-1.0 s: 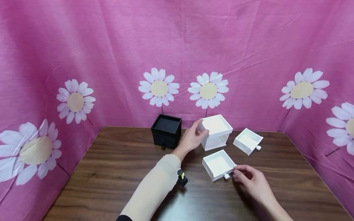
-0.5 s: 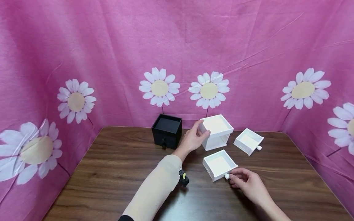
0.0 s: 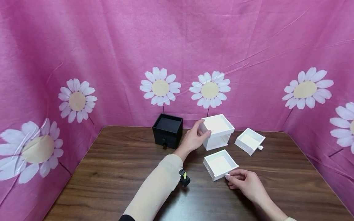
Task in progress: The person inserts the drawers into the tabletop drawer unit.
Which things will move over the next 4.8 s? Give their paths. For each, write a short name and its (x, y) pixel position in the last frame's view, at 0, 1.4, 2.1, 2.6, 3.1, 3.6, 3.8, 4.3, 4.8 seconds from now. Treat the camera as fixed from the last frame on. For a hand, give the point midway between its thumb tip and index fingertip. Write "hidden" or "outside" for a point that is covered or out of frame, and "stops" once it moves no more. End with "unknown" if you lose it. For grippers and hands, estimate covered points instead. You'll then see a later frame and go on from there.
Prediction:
small white drawer with knob: (221, 165) (223, 165) (225, 162) (226, 158) (226, 155) (224, 152) (224, 152) (223, 150) (222, 148)
right hand: (232, 179) (233, 178) (235, 176) (236, 171) (235, 166) (233, 163) (232, 162) (232, 160) (230, 159)

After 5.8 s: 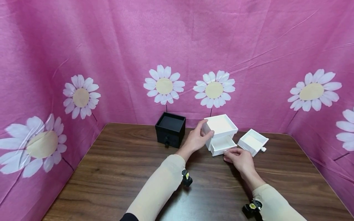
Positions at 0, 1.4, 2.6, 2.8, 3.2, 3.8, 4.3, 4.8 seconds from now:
right hand: (230, 154) (226, 148) (233, 151) (234, 151) (238, 153) (245, 153) (253, 153) (263, 152)

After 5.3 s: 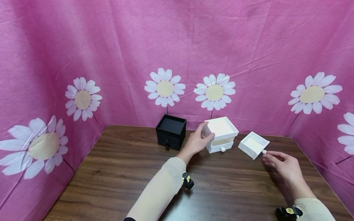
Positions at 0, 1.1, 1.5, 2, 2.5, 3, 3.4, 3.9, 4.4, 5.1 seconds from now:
small white drawer with knob: (253, 145) (254, 145) (253, 145) (254, 145) (256, 147) (257, 149) (257, 149) (256, 151) (253, 153) (247, 152)
right hand: (271, 155) (273, 153) (270, 153) (269, 154) (268, 155) (269, 157) (270, 158) (268, 161) (266, 163) (258, 163)

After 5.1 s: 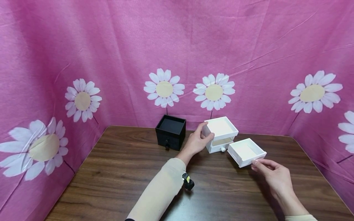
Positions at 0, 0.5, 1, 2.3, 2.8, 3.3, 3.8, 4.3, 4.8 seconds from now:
small white drawer with knob: (247, 152) (241, 152) (237, 151) (231, 149) (230, 148) (231, 148) (229, 147) (228, 145) (227, 144)
right hand: (258, 162) (252, 162) (247, 161) (240, 158) (239, 158) (239, 158) (237, 156) (236, 153) (234, 150)

